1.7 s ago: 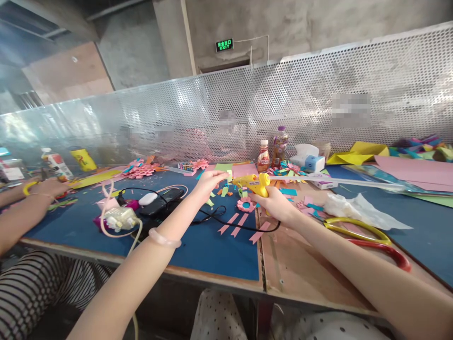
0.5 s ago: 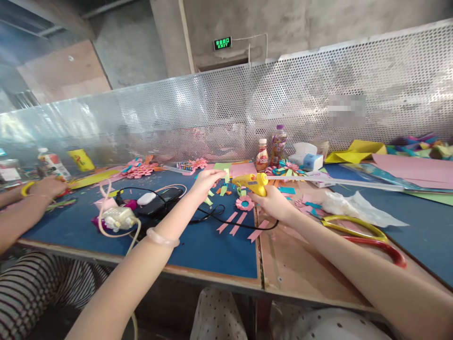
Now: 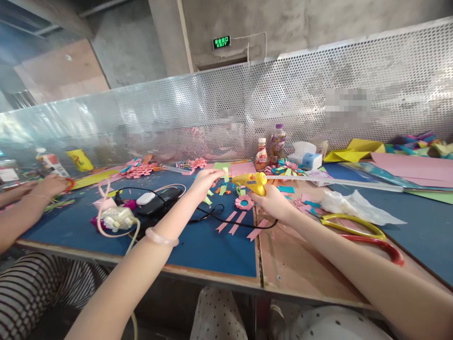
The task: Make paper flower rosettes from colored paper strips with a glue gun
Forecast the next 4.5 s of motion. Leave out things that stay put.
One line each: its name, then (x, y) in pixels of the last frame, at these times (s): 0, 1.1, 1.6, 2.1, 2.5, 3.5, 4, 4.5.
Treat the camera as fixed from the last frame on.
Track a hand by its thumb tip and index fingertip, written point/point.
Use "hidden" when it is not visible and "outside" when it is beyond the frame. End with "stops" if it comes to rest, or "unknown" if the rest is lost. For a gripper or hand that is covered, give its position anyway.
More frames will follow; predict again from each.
yellow glue gun: (253, 181) (266, 174) (259, 171) (246, 166) (243, 163) (174, 175) (141, 180) (141, 180)
light green paper loop: (226, 175) (242, 179) (263, 193) (255, 187) (256, 185) (255, 185) (258, 184) (261, 183)
left hand: (225, 172)/(226, 172) (239, 175)/(241, 176) (261, 191)/(261, 192) (254, 185)/(255, 183) (246, 183)/(247, 179) unknown
right hand: (250, 194)/(256, 199) (265, 173)/(254, 176) (259, 173)/(243, 176) (259, 178)/(257, 186) (260, 180)/(262, 186) (259, 181)/(264, 188) (263, 180)/(263, 185) (266, 182)/(265, 184)

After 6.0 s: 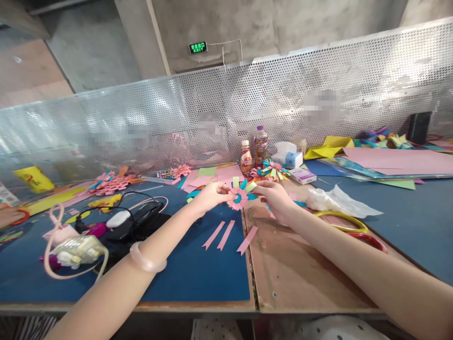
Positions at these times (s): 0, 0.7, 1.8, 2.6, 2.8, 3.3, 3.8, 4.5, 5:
pink and teal paper rosette: (238, 198) (238, 198) (237, 197) (237, 189) (238, 184) (240, 189) stops
light green paper loop: (251, 187) (250, 187) (250, 186) (251, 182) (249, 185) (245, 194) (248, 198) stops
left hand: (237, 197)/(234, 194) (237, 196)/(235, 194) (237, 195)/(235, 193) (235, 188)/(231, 186) (232, 185)/(230, 186) (232, 191)/(232, 190) (235, 194)/(237, 193) stops
right hand: (251, 190)/(251, 189) (251, 190)/(250, 189) (250, 190)/(248, 186) (260, 191)/(250, 180) (259, 190)/(254, 173) (248, 193)/(246, 183) (247, 192)/(247, 188) stops

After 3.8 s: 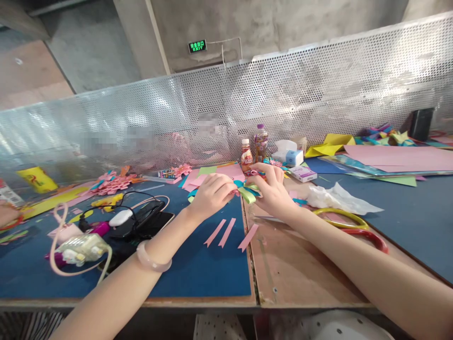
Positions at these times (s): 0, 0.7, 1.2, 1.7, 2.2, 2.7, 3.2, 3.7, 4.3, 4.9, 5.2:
pink and teal paper rosette: (241, 189) (241, 188) (241, 188) (239, 183) (241, 188) (242, 190) (242, 190) (243, 189) (238, 192) (252, 203) (256, 213)
light green paper loop: (248, 195) (249, 195) (249, 196) (250, 185) (251, 174) (253, 176) (254, 176) (255, 176) (240, 203) (256, 229) (261, 237)
left hand: (236, 192)/(237, 191) (236, 192)/(236, 191) (236, 192)/(237, 191) (235, 181)/(231, 180) (241, 186)/(237, 186) (242, 187)/(239, 186) (243, 187)/(239, 186) (241, 184)/(238, 183) (234, 181)/(239, 184) (246, 194)/(249, 192) (251, 202)/(254, 200)
right hand: (247, 190)/(247, 186) (247, 192)/(246, 187) (248, 193)/(244, 186) (246, 187)/(254, 159) (247, 181)/(248, 180) (247, 183)/(247, 184) (247, 183)/(248, 185) (249, 181)/(250, 185) (246, 199)/(239, 198) (267, 220)/(264, 209) (273, 207)/(268, 218)

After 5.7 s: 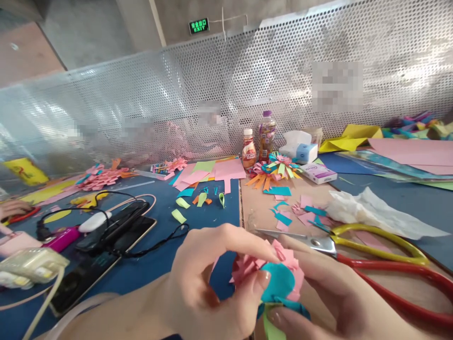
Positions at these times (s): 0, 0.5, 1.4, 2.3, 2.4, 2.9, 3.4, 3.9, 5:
pink and teal paper rosette: (273, 280) (288, 299) (273, 272) (272, 249) (274, 250) (274, 253) (272, 242) (257, 219) (237, 214)
light green paper loop: (273, 325) (276, 328) (282, 333) (286, 316) (288, 321) (288, 326) (281, 304) (269, 255) (250, 194)
left hand: (264, 276)/(280, 266) (286, 315)/(311, 308) (264, 262)/(276, 243) (270, 258)/(276, 222) (269, 262)/(277, 220) (272, 269)/(280, 209) (271, 256)/(274, 200) (253, 227)/(264, 203) (192, 181)/(195, 185)

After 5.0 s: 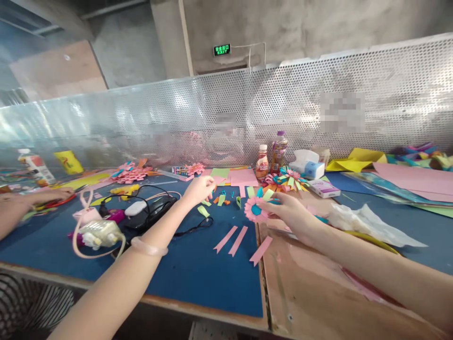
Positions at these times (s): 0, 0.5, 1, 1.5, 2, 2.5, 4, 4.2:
pink and teal paper rosette: (256, 210) (248, 202) (245, 209) (245, 214) (246, 218) (242, 220) (243, 224) (243, 224)
light green paper loop: (268, 195) (260, 193) (257, 199) (258, 204) (259, 208) (257, 211) (259, 219) (259, 219)
light green paper loop: (222, 199) (222, 199) (222, 199) (222, 199) (230, 205) (233, 203) stops
left hand: (218, 182)/(219, 186) (219, 199)/(226, 196) (216, 200)/(226, 198) (215, 201)/(224, 204) (222, 202)/(231, 206) (227, 200)/(234, 204) (225, 204)/(236, 201) (223, 206)/(227, 210)
right hand: (257, 200)/(261, 203) (254, 197)/(256, 194) (250, 203)/(252, 192) (253, 205)/(253, 199) (253, 206)/(252, 203) (250, 207)/(250, 207) (260, 210)/(256, 205) (264, 213)/(251, 209)

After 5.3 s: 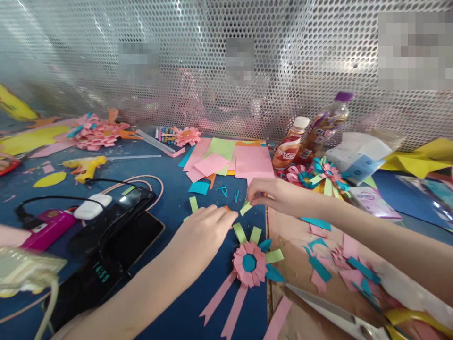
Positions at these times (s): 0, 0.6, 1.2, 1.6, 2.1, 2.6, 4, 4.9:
pink and teal paper rosette: (249, 263) (249, 263) (249, 263) (250, 260) (251, 259) (250, 260) (237, 248) (236, 248)
light green paper loop: (274, 256) (274, 256) hidden hidden hidden (274, 253) (259, 238) (259, 238)
light green paper loop: (246, 208) (232, 232) (228, 236) (229, 238) (229, 240) (229, 241) (215, 239) (215, 238)
left hand: (228, 226)/(236, 222) (233, 223)/(230, 206) (228, 229)/(230, 227) (225, 234)/(229, 233) (227, 239)/(228, 238) (229, 247)/(228, 239) (224, 225)/(234, 218) (217, 243)/(216, 230)
right hand: (252, 203)/(251, 208) (236, 226)/(224, 224) (261, 293)/(264, 280) (262, 284)/(266, 285) (273, 283)/(258, 281) (272, 293)/(263, 291) (257, 274)/(243, 269) (256, 273)/(243, 267)

